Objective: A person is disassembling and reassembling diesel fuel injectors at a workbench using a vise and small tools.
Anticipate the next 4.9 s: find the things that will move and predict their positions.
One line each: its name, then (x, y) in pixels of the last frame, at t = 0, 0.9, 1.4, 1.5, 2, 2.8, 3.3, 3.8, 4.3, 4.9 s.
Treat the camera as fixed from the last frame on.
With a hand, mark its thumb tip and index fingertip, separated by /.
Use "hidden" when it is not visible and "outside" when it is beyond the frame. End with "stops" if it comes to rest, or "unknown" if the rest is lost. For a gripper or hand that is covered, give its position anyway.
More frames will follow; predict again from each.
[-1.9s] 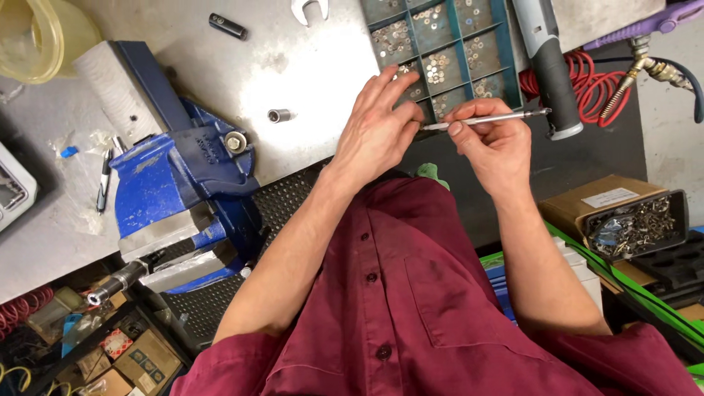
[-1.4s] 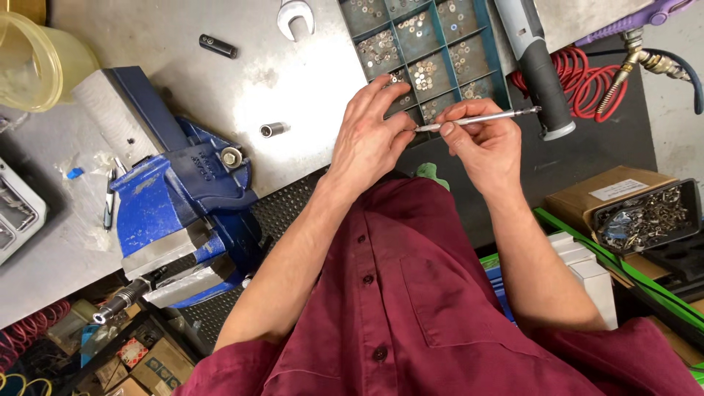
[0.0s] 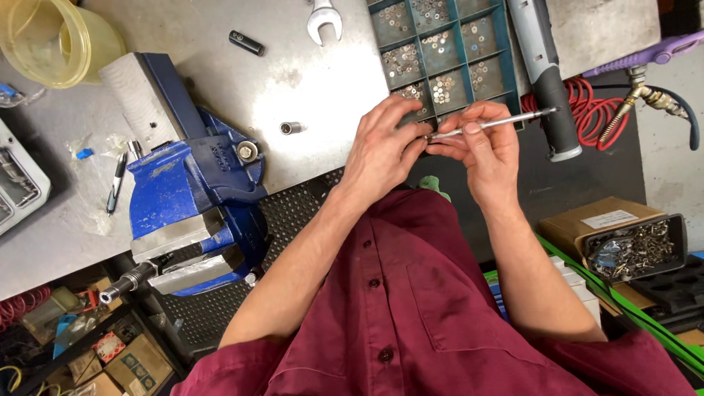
silver magnetic pickup tool: (491, 123) (497, 118) (507, 104) (505, 105) (499, 113) (501, 110) (480, 103) (441, 80) (491, 70) (495, 112)
small metal shim washer: (427, 137) hidden hidden hidden hidden (405, 148) hidden hidden hidden hidden
left hand: (424, 143)/(430, 128) (426, 137)/(425, 133) (421, 144)/(420, 140) (427, 143)/(420, 134) (413, 139)/(413, 136) (401, 150)/(403, 145) (407, 156)/(400, 156) (420, 163)/(415, 159) (422, 164)/(414, 165) (397, 160)/(397, 155)
right hand: (475, 122)/(471, 114) (486, 117)/(467, 118) (491, 103)/(478, 99) (491, 104)/(477, 98) (486, 111)/(475, 108) (470, 109)/(474, 104) (446, 104)/(453, 97) (415, 88)/(422, 82) (457, 77)/(474, 71) (461, 117)/(477, 112)

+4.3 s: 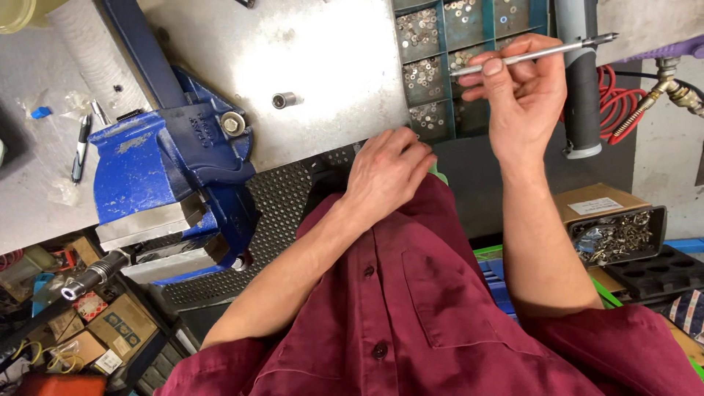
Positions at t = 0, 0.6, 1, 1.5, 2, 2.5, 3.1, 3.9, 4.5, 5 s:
silver magnetic pickup tool: (531, 55) (526, 105) (526, 123) (457, 155) (415, 118) (592, 128) (589, 120) (605, 129) (586, 123) (574, 127)
small metal shim washer: hidden hidden hidden hidden hidden hidden hidden (528, 114) (512, 114) (497, 113)
left hand: (434, 156)/(425, 155) (407, 150)/(407, 143) (419, 170)/(431, 165) (416, 171)/(437, 171) (391, 169)/(409, 166) (402, 177)/(415, 174) (426, 171)/(437, 166) (521, 120)/(533, 111) (486, 112)/(494, 105) (488, 124)/(491, 117)
right hand: (490, 59)/(510, 55) (486, 108)/(506, 104) (497, 130)/(498, 126) (434, 171)/(441, 162) (432, 135)/(434, 133) (579, 117)/(558, 119) (578, 106)/(563, 112) (620, 122)/(594, 119) (608, 118)/(576, 118) (591, 121)/(560, 120)

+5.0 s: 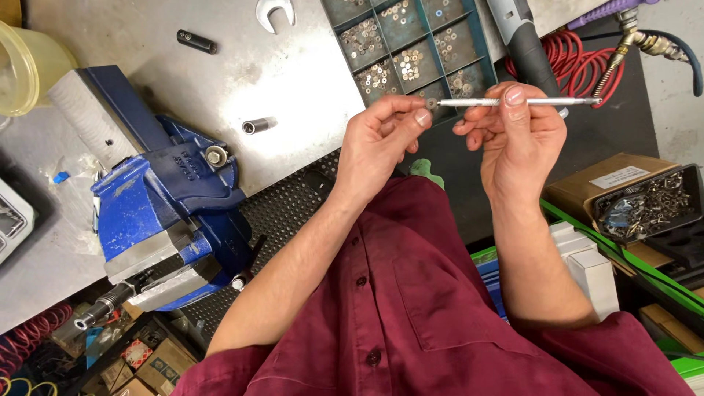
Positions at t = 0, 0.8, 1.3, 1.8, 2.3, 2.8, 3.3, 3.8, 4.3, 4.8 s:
silver magnetic pickup tool: (517, 101) (520, 79) (413, 78) (288, 83) stops
yellowish plastic cup of fluid: (28, 69) (28, 69) (28, 69) (28, 69) (28, 69) (28, 69) (28, 69) (28, 69) (56, 45) outside
small metal shim washer: (431, 103) hidden hidden hidden (6, 325) outside hidden hidden hidden hidden
left hand: (424, 115)/(428, 107) (366, 177)/(374, 172) (124, 395)/(157, 377) (2, 365)/(9, 353) outside/(16, 325) outside/(7, 272) outside outside outside outside
right hand: (517, 92)/(493, 97) (506, 75)/(497, 73) (406, 69)/(402, 77) (258, 132)/(298, 128) outside outside outside (88, 48)/(104, 44) (84, 31)/(105, 26) (12, 127)/(38, 122)

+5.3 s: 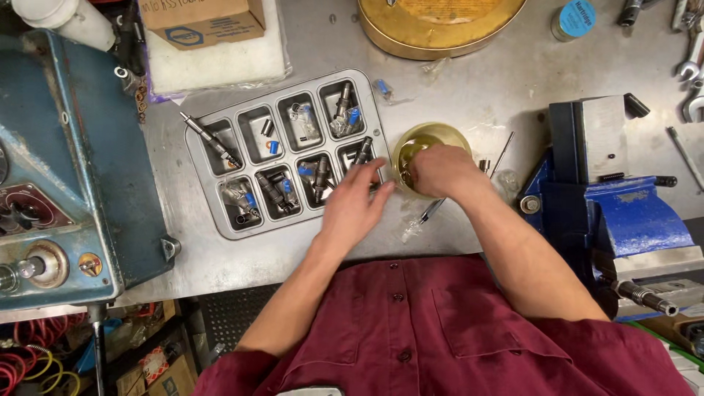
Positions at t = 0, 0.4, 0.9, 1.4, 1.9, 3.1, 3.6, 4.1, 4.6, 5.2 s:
small metal shim washer: hidden hidden (434, 154) (439, 157) (441, 173) (471, 212) (640, 330) outside (694, 318) hidden
left hand: (388, 183)/(384, 162) (407, 175)/(404, 148) (425, 161)/(426, 155) (431, 155)/(434, 152) (436, 172)/(439, 167) (468, 209)/(465, 206) (614, 307)/(610, 304) (637, 283)/(632, 289) (603, 277)/(604, 279) (593, 272)/(594, 276)
right hand: (418, 183)/(422, 182) (423, 168)/(425, 166) (444, 164)/(441, 163) (443, 160)/(438, 165) (445, 177)/(451, 178) (477, 214)/(478, 211) (643, 328)/(647, 325) outside (694, 318)/(699, 313) (689, 319)/(699, 310)

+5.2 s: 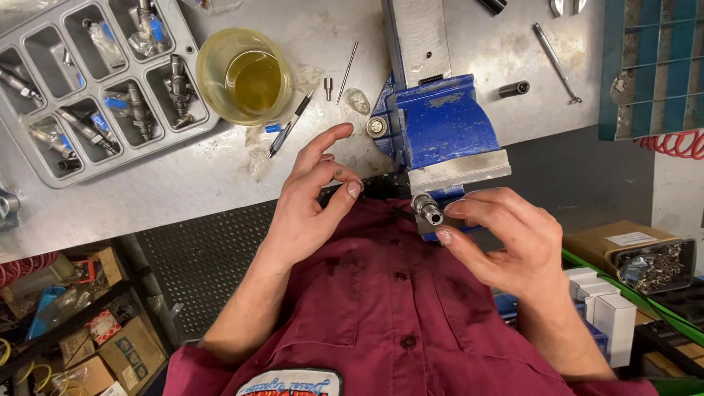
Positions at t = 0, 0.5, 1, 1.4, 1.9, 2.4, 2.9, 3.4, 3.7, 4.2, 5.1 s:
small dark coil spring: (431, 79) (431, 79) (431, 79) (431, 79) (431, 79) (431, 79) (431, 79) (431, 79) (431, 79) (428, 52) (397, 87)
left hand: (355, 185)/(359, 189) (279, 200)/(281, 202) (245, 179)/(241, 180) (182, 196)/(182, 198) (84, 227)/(82, 231) (41, 199)/(36, 200) (85, 102)/(79, 106) (202, 120)/(176, 96) (254, 111)/(239, 97) (411, 53)/(422, 38) (388, 101)/(394, 91)
right hand: (441, 225)/(451, 215) (391, 315)/(388, 297) (297, 212)/(296, 204) (297, 211)/(300, 203) (291, 213)/(292, 204) (300, 206)/(300, 196) (299, 255)/(301, 245) (530, 92)/(530, 78) (432, 77)/(455, 68) (439, 75)/(447, 55) (439, 44)/(433, 38)

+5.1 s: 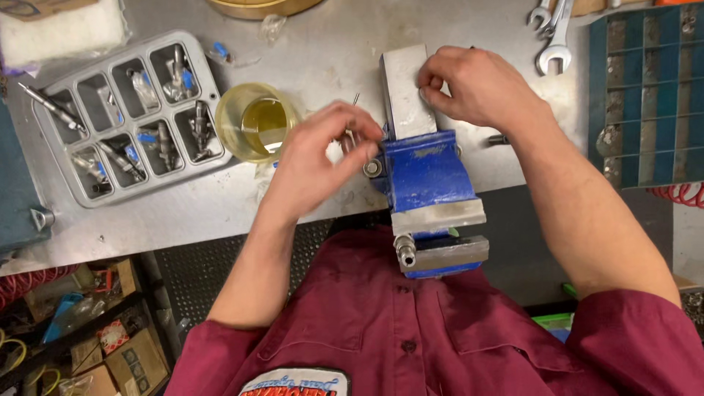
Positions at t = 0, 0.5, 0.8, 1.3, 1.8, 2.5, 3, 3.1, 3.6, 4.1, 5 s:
tiny metal spring seat pin: hidden (494, 162) (452, 240) (413, 259) hidden hidden hidden hidden hidden hidden hidden
small dark round spacer disc: (327, 172) (327, 172) (327, 172) (327, 172) (327, 172) (327, 172) (327, 172) (327, 173) (355, 203) (420, 271) (411, 262)
left hand: (372, 148)/(377, 140) (413, 275)/(419, 268) (395, 268)/(411, 251) (375, 266)/(385, 255) (365, 263)/(375, 255) (348, 256)/(357, 244) (321, 193)/(319, 179) (328, 182)/(324, 168) (374, 223)/(382, 213) (406, 266)/(417, 264) (405, 267)/(414, 248)
right hand: (429, 94)/(425, 88) (493, 162)/(497, 153) (455, 246)/(459, 234) (414, 263)/(416, 258) (420, 253)/(416, 247) (415, 257)/(413, 250) (421, 257)/(425, 252) (423, 259)/(425, 252) (453, 249)/(452, 236) (424, 274)/(432, 256) (424, 263)/(429, 249)

